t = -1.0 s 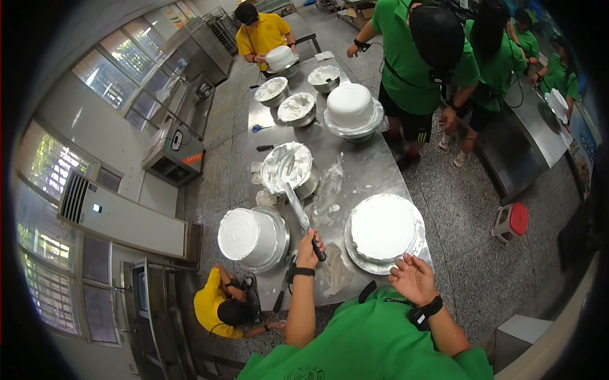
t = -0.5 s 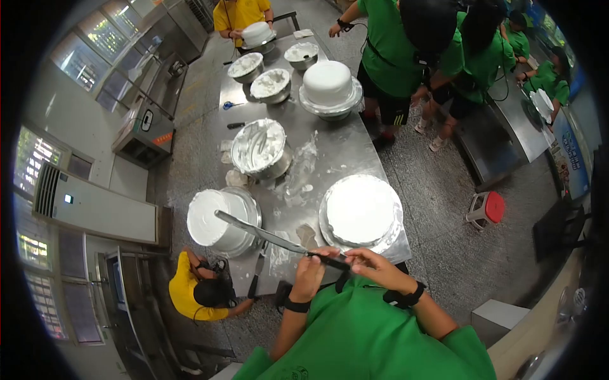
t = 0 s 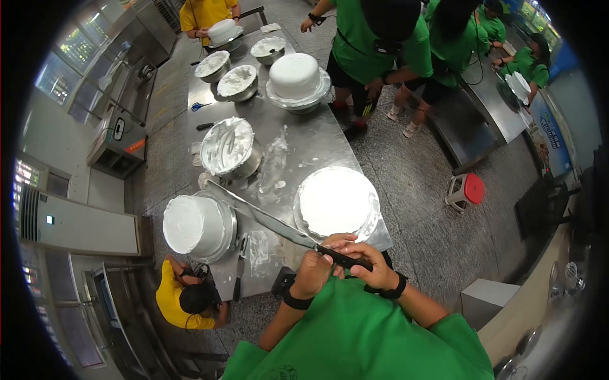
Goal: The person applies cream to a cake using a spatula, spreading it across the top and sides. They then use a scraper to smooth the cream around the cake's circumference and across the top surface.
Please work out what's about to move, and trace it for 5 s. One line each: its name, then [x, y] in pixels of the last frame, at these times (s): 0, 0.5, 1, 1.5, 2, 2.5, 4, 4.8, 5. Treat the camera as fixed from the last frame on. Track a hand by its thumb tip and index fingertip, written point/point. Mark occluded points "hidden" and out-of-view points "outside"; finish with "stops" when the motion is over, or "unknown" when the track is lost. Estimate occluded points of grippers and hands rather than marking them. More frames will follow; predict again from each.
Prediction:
long icing spatula with black handle: [290, 233] [436, 186] [408, 214] [403, 213] [394, 202] [398, 202] [397, 212] stops
left hand: [325, 256]/[343, 243] [282, 230]/[285, 222] [294, 222]/[299, 221] [298, 226]/[302, 225] [300, 229]/[303, 229] [302, 233]/[304, 233] [317, 246]/[321, 245] [298, 236]/[301, 233] [297, 235]/[296, 228]
right hand: [350, 272]/[338, 251] [443, 224]/[447, 209] [426, 235]/[432, 227] [406, 226]/[411, 221] [385, 194]/[395, 208] [386, 193]/[399, 209] [381, 204]/[396, 218] [431, 180]/[421, 195] [434, 183]/[420, 199]

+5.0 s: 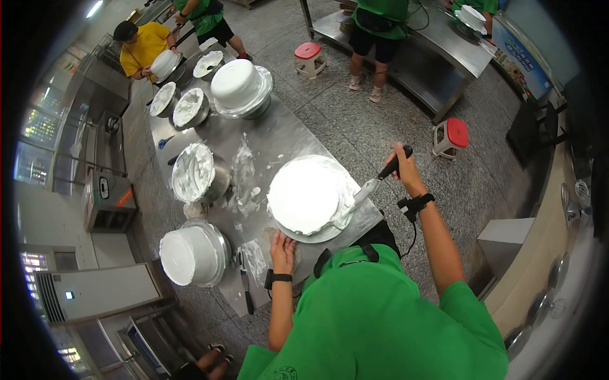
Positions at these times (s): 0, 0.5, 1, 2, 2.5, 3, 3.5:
long icing spatula with black handle: [369, 188] [378, 175] [244, 213] [208, 200] [241, 239] [242, 235] [349, 166]
left hand: [281, 236]/[280, 229] [274, 244]/[272, 239] [288, 231]/[290, 206] [220, 208]/[227, 210] [253, 248]/[259, 246] [268, 247]/[277, 239] [301, 230]/[302, 213]
right hand: [397, 144]/[388, 165] [424, 158]/[411, 168] [312, 203]/[285, 219] [328, 218]/[315, 235] [324, 225]/[312, 241] [308, 267]/[299, 240] [414, 230]/[402, 206]

